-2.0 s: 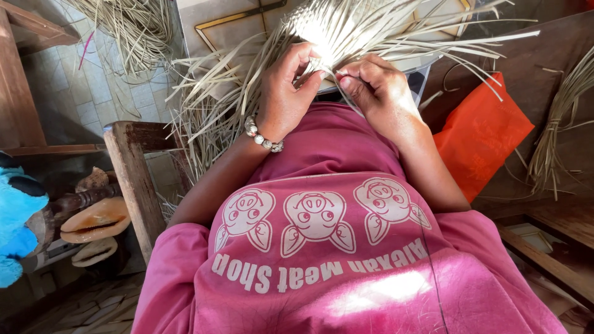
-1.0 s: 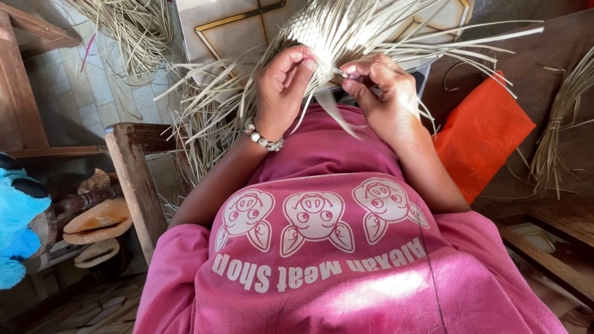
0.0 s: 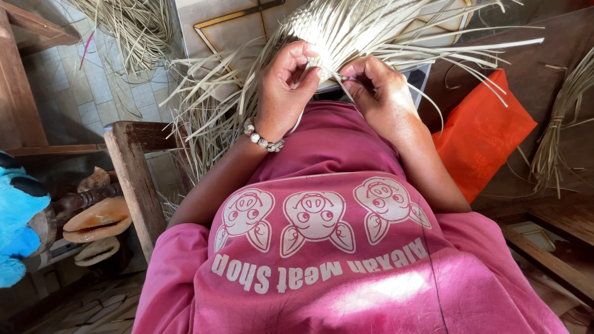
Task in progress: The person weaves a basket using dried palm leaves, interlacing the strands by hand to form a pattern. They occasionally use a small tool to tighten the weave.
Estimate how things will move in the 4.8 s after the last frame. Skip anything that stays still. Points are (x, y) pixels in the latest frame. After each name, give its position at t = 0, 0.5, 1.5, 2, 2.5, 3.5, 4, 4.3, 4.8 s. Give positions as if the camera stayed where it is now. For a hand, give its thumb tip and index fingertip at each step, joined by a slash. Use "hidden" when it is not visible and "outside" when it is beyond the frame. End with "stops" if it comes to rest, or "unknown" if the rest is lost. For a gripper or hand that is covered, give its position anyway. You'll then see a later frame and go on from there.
small purple-handled weaving tool: (347, 78) (350, 74) (361, 82) (367, 87) hidden hidden hidden hidden hidden
left hand: (316, 70)/(316, 55) (313, 65)/(313, 48) (308, 58)/(311, 50) (321, 68)/(312, 48) (311, 60)/(310, 59) (313, 64)/(312, 60) (319, 73)/(315, 71) (316, 72)/(320, 68) (314, 68)/(311, 62)
right hand: (347, 84)/(346, 77) (349, 80)/(348, 74) (343, 81)/(337, 71) (347, 83)/(353, 78) (345, 82)/(339, 70) (343, 81)/(340, 79) (338, 85)/(332, 80) (346, 79)/(335, 77) (332, 81)/(332, 79)

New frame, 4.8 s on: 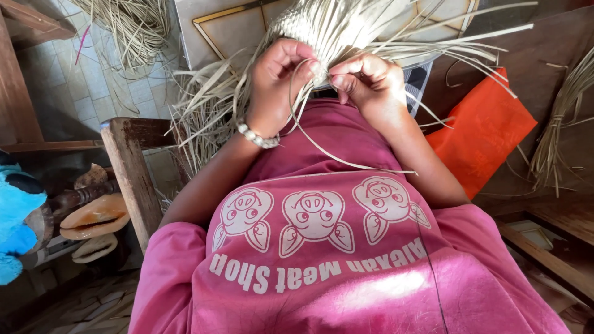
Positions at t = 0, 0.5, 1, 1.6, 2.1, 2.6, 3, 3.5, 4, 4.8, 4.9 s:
partly woven palm leaf basket: (311, 30) (323, 32) (321, 28) (332, 27) (328, 23) (356, 7) outside outside outside (334, 20) (334, 20)
small purple-handled weaving tool: hidden hidden hidden (359, 81) (355, 67) hidden hidden hidden (384, 67) (360, 65) (360, 65)
left hand: (316, 63)/(312, 56) (313, 58)/(311, 51) (312, 67)/(315, 44) (323, 75)/(316, 70) (292, 112)/(293, 100) (320, 95)/(326, 94) (325, 84)/(330, 87) (326, 75)/(325, 78) (311, 72)/(314, 69) (328, 62)/(326, 67) (330, 61)/(326, 65)
right hand: (333, 76)/(334, 74) (340, 72)/(332, 70) (332, 72)/(337, 68) (338, 83)/(349, 79) (339, 68)/(349, 64) (359, 71)/(359, 60) (343, 62)/(350, 56) (331, 68)/(335, 69) (356, 53)/(356, 53) (351, 68)/(356, 60) (351, 69)/(356, 60)

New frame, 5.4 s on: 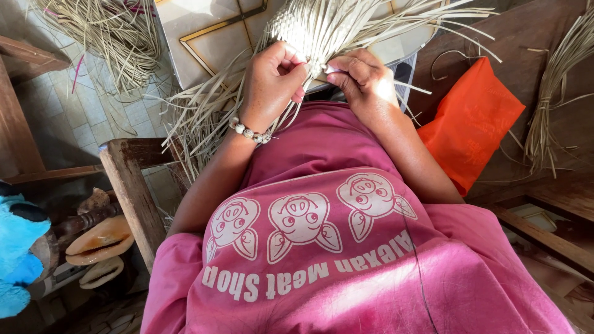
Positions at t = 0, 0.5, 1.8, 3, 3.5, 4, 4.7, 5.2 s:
partly woven palm leaf basket: (309, 28) (309, 29) (279, 14) (286, 13) (278, 21) (282, 26) (282, 28) (289, 27)
small purple-handled weaving tool: (335, 69) (335, 71) hidden hidden (307, 88) hidden hidden hidden
left hand: (304, 68)/(301, 73) (308, 57)/(290, 60) (258, 30)/(257, 21) (280, 40)/(273, 48) (271, 38)/(262, 56) (275, 45)/(270, 62) (280, 48)/(272, 64) (286, 57)/(284, 71)
right hand: (328, 74)/(331, 64) (329, 76)/(329, 67) (454, 69)/(433, 53) (392, 63)/(393, 31) (313, 103)/(301, 80) (306, 67)/(303, 58) (309, 71)/(300, 59) (295, 76)/(284, 65)

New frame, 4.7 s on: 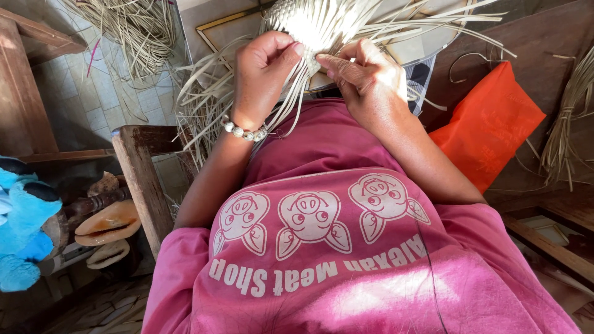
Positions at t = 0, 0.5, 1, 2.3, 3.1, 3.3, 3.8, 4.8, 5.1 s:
partly woven palm leaf basket: (304, 25) (312, 24) (306, 30) (299, 35) (298, 34) (297, 34) (296, 36) (308, 32) (311, 28)
left hand: (301, 46)/(291, 62) (306, 56)/(303, 70) (294, 50)/(295, 45) (304, 69)/(291, 66) (299, 51)/(273, 81) (298, 51)/(265, 79) (299, 57)/(269, 84) (292, 53)/(301, 64) (298, 75)/(312, 70)
right hand: (329, 71)/(320, 58) (314, 76)/(305, 64) (331, 75)/(322, 59) (323, 75)/(316, 66) (324, 76)/(313, 68) (328, 73)/(311, 71) (327, 79)/(310, 68) (317, 80)/(317, 61) (321, 79)/(322, 59)

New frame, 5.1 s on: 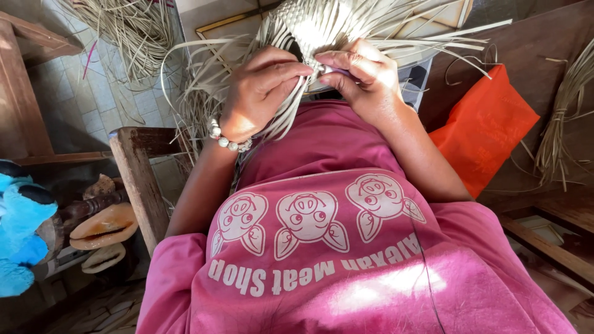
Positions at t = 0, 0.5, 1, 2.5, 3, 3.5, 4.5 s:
partly woven palm leaf basket: (308, 26) (313, 23) (317, 14) (315, 18) (307, 26) (307, 27) (297, 33)
small purple-handled weaving tool: (336, 70) (339, 67) (337, 54) (342, 57) (331, 59) (328, 62) (320, 68)
left hand: (296, 73)/(309, 68) (297, 65)/(313, 71) (241, 154)/(240, 126) (285, 72)/(292, 68) (298, 57)/(295, 60) (297, 60)/(294, 65) (290, 65)/(289, 69)
right hand: (318, 77)/(319, 57) (321, 73)/(323, 55) (325, 58)/(335, 57) (336, 63)/(345, 50) (331, 61)/(329, 53) (329, 64)/(325, 55) (322, 69)/(317, 60)

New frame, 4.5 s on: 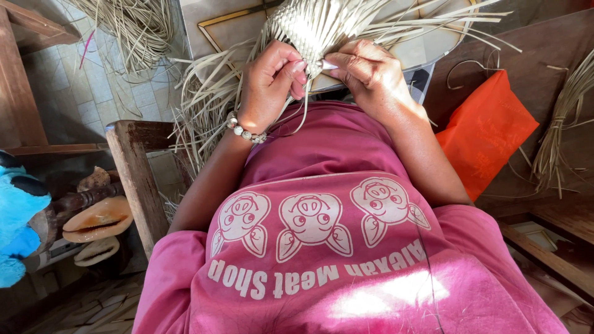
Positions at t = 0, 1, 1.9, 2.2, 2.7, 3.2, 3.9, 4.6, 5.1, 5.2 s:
partly woven palm leaf basket: (308, 28) (312, 31) (322, 25) (331, 22) (327, 22) (313, 17) (329, 28) (320, 32) (305, 22) (307, 22)
small purple-handled weaving tool: (329, 65) hidden hidden hidden hidden hidden (373, 85) (360, 82) (375, 80) (375, 80)
left hand: (300, 61)/(298, 64) (317, 70)/(300, 70) (322, 51)/(302, 67) (331, 45)/(321, 64) (331, 47)/(304, 67) (304, 42)/(299, 56) (322, 56)/(315, 70) (321, 56)/(308, 73) (294, 35)/(283, 59) (309, 45)/(301, 55)
right hand: (331, 66)/(328, 57) (329, 69)/(329, 63) (348, 73)/(334, 59) (354, 65)/(347, 56) (357, 72)/(346, 58) (417, 77)/(408, 61) (346, 77)/(352, 62) (363, 82)/(352, 78) (371, 84)/(364, 80) (368, 82)/(364, 79)

